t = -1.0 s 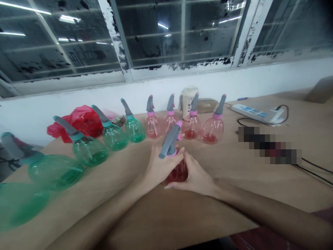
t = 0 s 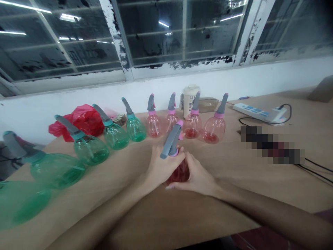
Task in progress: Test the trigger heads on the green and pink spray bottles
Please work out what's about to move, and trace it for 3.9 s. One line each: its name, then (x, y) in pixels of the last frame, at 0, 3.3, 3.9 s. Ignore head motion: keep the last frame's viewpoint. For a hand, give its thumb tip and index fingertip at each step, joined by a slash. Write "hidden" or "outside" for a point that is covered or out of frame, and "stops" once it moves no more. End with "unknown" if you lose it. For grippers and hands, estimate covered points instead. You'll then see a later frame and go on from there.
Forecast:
pink spray bottle: (176, 160) (242, 131) (240, 134)
left hand: (179, 149)/(180, 148) (193, 177)/(188, 161) (170, 190)/(171, 174)
right hand: (170, 189)/(173, 149) (236, 149)/(260, 123) (191, 188)/(191, 164)

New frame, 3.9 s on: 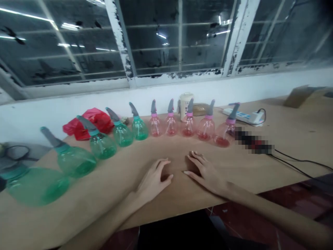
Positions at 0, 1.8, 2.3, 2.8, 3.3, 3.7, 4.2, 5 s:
green spray bottle: (30, 184) hidden (164, 160) (186, 149) (182, 151) (177, 149) stops
right hand: (187, 174)/(187, 156) (173, 203)/(164, 179) (193, 175)/(187, 155) (179, 150)/(179, 143) (173, 145)/(172, 135) (167, 141)/(164, 130) (168, 141)/(164, 134) (168, 140)/(164, 131)

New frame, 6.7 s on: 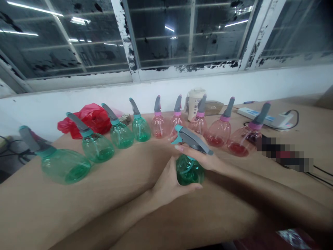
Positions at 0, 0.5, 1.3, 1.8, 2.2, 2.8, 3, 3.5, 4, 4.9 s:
left hand: (201, 188)/(186, 149) (203, 191)/(189, 154) (203, 192)/(189, 150) (204, 193)/(188, 150) (204, 193)/(189, 152) (204, 192)/(189, 149) (204, 191)/(190, 150) (204, 192)/(190, 151) (204, 193)/(192, 154) (204, 193)/(189, 150)
right hand: (177, 149)/(175, 142) (178, 147)/(181, 149) (179, 151)/(176, 145) (179, 150)/(177, 145) (179, 148)/(180, 149) (178, 151)/(177, 145) (179, 151)/(176, 143) (179, 151)/(176, 143) (178, 147)/(184, 149) (179, 150)/(177, 144)

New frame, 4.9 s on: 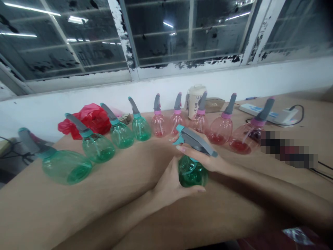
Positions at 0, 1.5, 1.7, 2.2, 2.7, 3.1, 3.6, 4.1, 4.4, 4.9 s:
green spray bottle: (193, 165) (191, 166) (191, 167) (82, 210) (17, 205) (18, 200) (20, 200) (20, 196) stops
green spray bottle: (62, 164) (62, 164) (62, 164) (62, 164) (62, 164) (63, 173) (75, 187) (151, 177) (172, 168) (186, 160)
left hand: (206, 192)/(190, 148) (202, 188)/(186, 152) (203, 189)/(186, 155) (89, 230)/(73, 201) (29, 214)/(8, 199) (28, 211)/(8, 194) (33, 210)/(11, 195) outside (160, 206)/(149, 167) (199, 184)/(178, 151)
right hand: (179, 150)/(177, 144) (176, 151)/(174, 141) (176, 158)/(172, 140) (165, 196)/(160, 168) (57, 176)/(69, 153) (20, 170)/(43, 147) (43, 177)/(54, 170) (136, 169)/(145, 160) (165, 159)/(170, 151) (179, 152)/(180, 130)

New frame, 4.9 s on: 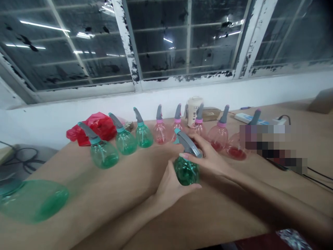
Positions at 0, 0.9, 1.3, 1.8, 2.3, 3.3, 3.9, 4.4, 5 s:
left hand: (199, 187)/(180, 157) (198, 189)/(185, 156) (199, 189)/(185, 155) (199, 191)/(184, 153) (200, 191)/(185, 154) (201, 193)/(186, 154) (202, 195)/(187, 155) stops
right hand: (181, 157)/(181, 138) (173, 157)/(168, 147) (172, 156)/(170, 149) (175, 153)/(173, 154) (174, 155)/(172, 148) (176, 153)/(175, 154) (177, 155)/(173, 149) stops

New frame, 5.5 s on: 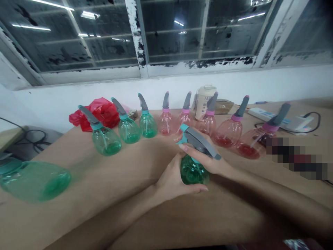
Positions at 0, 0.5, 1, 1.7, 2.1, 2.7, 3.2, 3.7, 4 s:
green spray bottle: (195, 164) (195, 164) (195, 164) (195, 165) (195, 164) (195, 165) (194, 165) (176, 165) (142, 167)
left hand: (208, 193)/(194, 150) (209, 193)/(194, 150) (208, 193)/(195, 149) (209, 194)/(195, 148) (209, 194)/(194, 148) (209, 195)/(195, 149) (209, 194)/(194, 147) (186, 189)/(174, 156) (148, 192)/(137, 158)
right hand: (183, 148)/(181, 143) (184, 149)/(180, 142) (184, 149)/(181, 143) (184, 150)/(180, 141) (184, 150)/(180, 142) (184, 148)/(184, 149) (182, 150)/(180, 141) (171, 177)/(172, 155) (137, 182)/(143, 156)

